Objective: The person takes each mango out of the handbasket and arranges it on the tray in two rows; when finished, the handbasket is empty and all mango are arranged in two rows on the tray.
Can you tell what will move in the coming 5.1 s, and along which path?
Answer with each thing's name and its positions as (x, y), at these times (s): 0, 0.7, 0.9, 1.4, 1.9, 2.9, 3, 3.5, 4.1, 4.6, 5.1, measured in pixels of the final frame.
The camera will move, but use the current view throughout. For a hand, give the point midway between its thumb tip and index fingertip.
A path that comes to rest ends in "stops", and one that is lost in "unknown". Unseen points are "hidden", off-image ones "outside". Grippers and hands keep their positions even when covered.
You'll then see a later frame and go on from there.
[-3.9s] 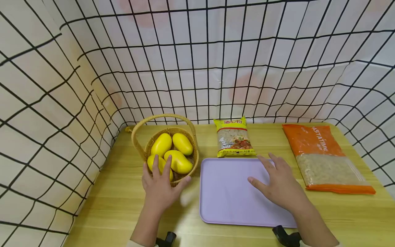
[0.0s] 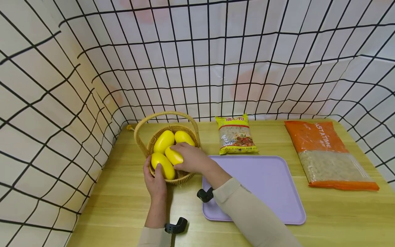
yellow mango: (176, 157) (187, 164) (197, 165) (216, 152) (214, 155) (212, 158) stops
right hand: (175, 156) (188, 167) (196, 166) (217, 150) (215, 149) (215, 154) (215, 154) (213, 156) stops

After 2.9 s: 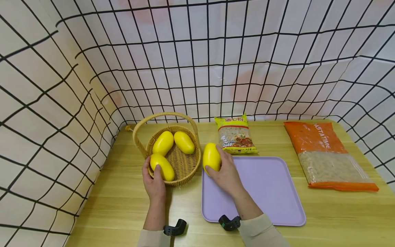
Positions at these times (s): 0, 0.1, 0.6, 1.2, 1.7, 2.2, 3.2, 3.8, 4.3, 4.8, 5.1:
yellow mango: (212, 159) (212, 159) (211, 160) (210, 160) (210, 160) (210, 160) (204, 157) stops
right hand: (214, 155) (214, 155) (213, 157) (211, 158) (211, 158) (212, 158) (186, 171) (168, 160) (163, 163) stops

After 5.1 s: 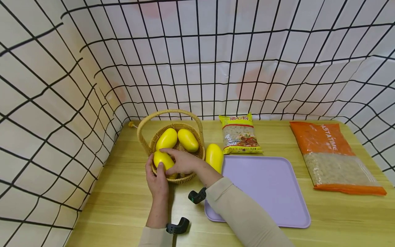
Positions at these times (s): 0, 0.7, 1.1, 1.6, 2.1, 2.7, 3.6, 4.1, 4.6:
yellow mango: (164, 163) (167, 162) (176, 154) (196, 160) (218, 172) (252, 155) (270, 161) (273, 163) (275, 163)
right hand: (165, 162) (167, 160) (177, 153) (197, 160) (221, 166) (255, 145) (273, 150) (277, 154) (279, 154)

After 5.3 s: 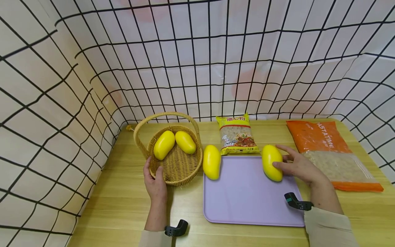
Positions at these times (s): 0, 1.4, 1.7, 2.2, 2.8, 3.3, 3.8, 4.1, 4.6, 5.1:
yellow mango: (186, 142) (186, 142) (186, 142) (186, 142) (186, 142) (179, 144) (178, 144) (178, 144) (177, 145) (171, 143)
right hand: (276, 153) (275, 150) (256, 159) (211, 176) (175, 153) (173, 144) (178, 139) (178, 139) (177, 141) (173, 139)

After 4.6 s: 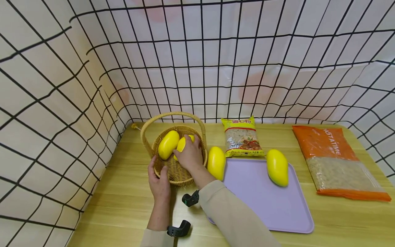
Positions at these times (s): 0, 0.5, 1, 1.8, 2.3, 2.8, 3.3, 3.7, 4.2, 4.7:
yellow mango: (183, 145) (177, 143) (185, 147) (220, 165) (230, 169) (228, 178) (219, 193) (216, 199) (215, 205) (216, 205)
right hand: (183, 142) (179, 139) (184, 144) (216, 158) (229, 158) (229, 168) (223, 182) (218, 186) (219, 193) (220, 192)

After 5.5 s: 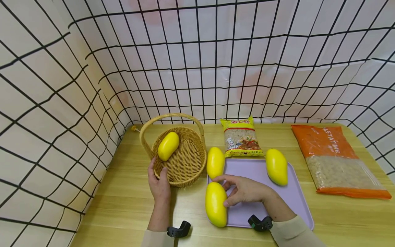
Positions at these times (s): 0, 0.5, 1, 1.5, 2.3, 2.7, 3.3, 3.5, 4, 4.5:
yellow mango: (169, 146) (169, 146) (169, 146) (169, 146) (168, 145) (168, 146) (167, 146) (167, 147) (169, 147) (174, 162)
right hand: (221, 192) (221, 191) (222, 192) (195, 177) (173, 140) (173, 136) (172, 138) (171, 139) (169, 139) (171, 155)

